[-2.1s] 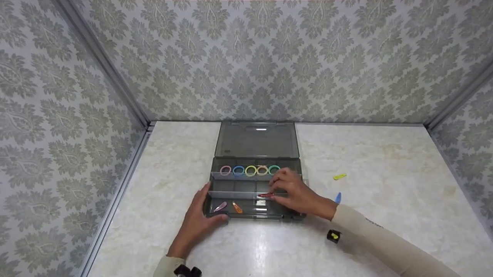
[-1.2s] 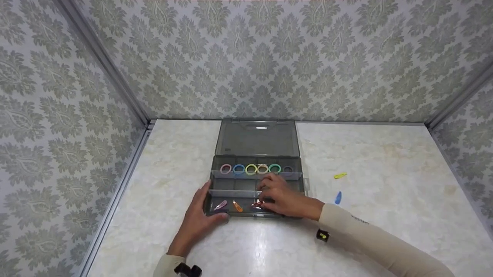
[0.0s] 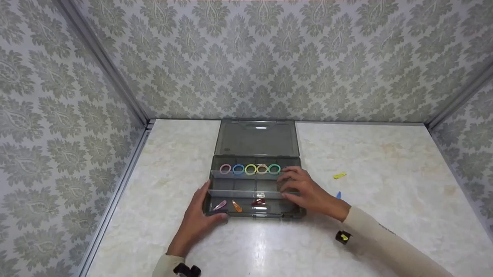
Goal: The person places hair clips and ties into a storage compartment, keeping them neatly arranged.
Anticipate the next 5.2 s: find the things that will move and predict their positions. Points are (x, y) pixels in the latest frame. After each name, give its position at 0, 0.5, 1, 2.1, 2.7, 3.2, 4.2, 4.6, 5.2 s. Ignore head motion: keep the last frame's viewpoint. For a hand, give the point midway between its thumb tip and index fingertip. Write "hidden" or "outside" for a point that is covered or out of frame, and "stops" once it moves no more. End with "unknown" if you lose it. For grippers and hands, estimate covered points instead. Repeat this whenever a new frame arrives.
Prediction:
yellow hair clip: (340, 175) (340, 175) (340, 175) (340, 175) (340, 176) (339, 175) (319, 177) (306, 184) (291, 196)
right hand: (277, 193) (294, 184) (310, 176) (334, 174) (334, 177) (334, 176) (314, 175) (301, 182) (285, 194)

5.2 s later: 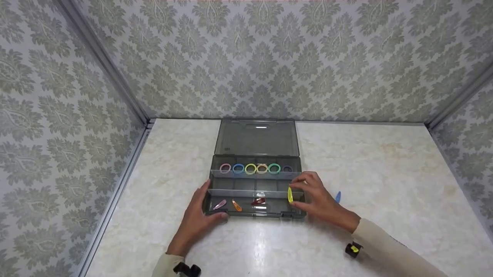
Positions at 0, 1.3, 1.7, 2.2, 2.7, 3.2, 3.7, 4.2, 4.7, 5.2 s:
yellow hair clip: (290, 195) (277, 208) stops
right hand: (285, 194) (272, 206) (271, 205) (280, 201) (294, 197) (307, 193) (322, 194) (329, 195) (332, 197) (333, 198)

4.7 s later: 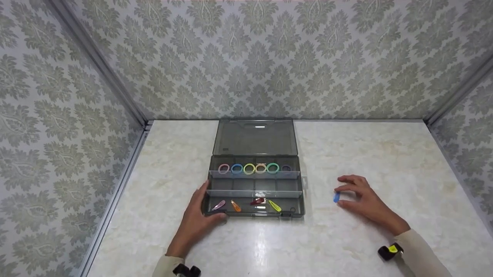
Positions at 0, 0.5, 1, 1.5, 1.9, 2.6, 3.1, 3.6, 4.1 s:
blue hair clip: (337, 197) (337, 198) (338, 196) (332, 193) (325, 188) (310, 184) (301, 187) (293, 197) hidden
right hand: (331, 195) (332, 196) (335, 198) (330, 194) (323, 191) (307, 185) (297, 189) (289, 197) (284, 203)

